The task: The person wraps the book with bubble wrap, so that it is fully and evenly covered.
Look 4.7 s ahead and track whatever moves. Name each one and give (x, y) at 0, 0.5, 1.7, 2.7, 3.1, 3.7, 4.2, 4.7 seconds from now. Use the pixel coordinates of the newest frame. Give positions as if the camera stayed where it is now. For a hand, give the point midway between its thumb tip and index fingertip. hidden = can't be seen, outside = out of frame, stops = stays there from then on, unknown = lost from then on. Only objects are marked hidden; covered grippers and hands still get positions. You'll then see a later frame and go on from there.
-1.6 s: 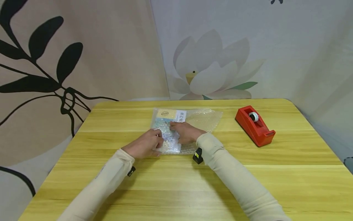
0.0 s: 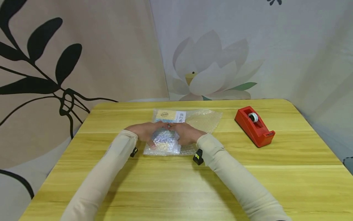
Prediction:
clear bubble wrap sheet: (179, 132) (179, 132) (180, 132) (177, 132) (176, 132) (171, 132) (168, 130) (167, 130)
right hand: (169, 134) (176, 130) (216, 117) (199, 117) (194, 114) (178, 112) (170, 119) (169, 128)

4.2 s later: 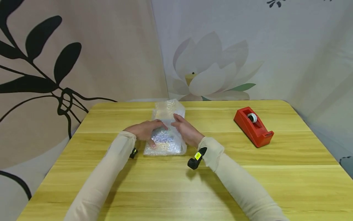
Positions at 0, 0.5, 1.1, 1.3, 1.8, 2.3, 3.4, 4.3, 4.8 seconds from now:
strip of clear tape: hidden hidden hidden hidden hidden hidden hidden (260, 116) (256, 109)
right hand: (169, 119) (169, 128) (165, 130) (165, 130) (167, 129) (179, 124) (264, 130) (259, 117) (253, 105)

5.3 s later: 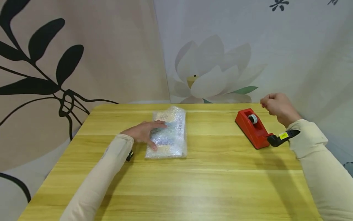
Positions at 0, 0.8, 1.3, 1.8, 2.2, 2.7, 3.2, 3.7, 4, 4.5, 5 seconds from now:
strip of clear tape: (258, 108) (262, 107) (271, 129) (270, 136) (260, 139) (231, 138) (203, 129) (190, 129) (179, 129) (170, 128) (163, 126)
right hand: (255, 103) (260, 101) (276, 137) (268, 141) (257, 144) (228, 143) (206, 132) (190, 132) (180, 132) (171, 132) (159, 128)

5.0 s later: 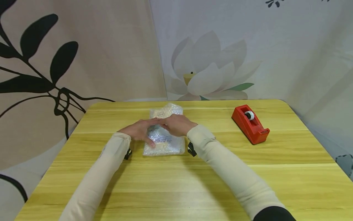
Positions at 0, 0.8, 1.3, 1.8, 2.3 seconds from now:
right hand: (157, 126) (157, 127) (162, 132) (163, 129) (165, 128)

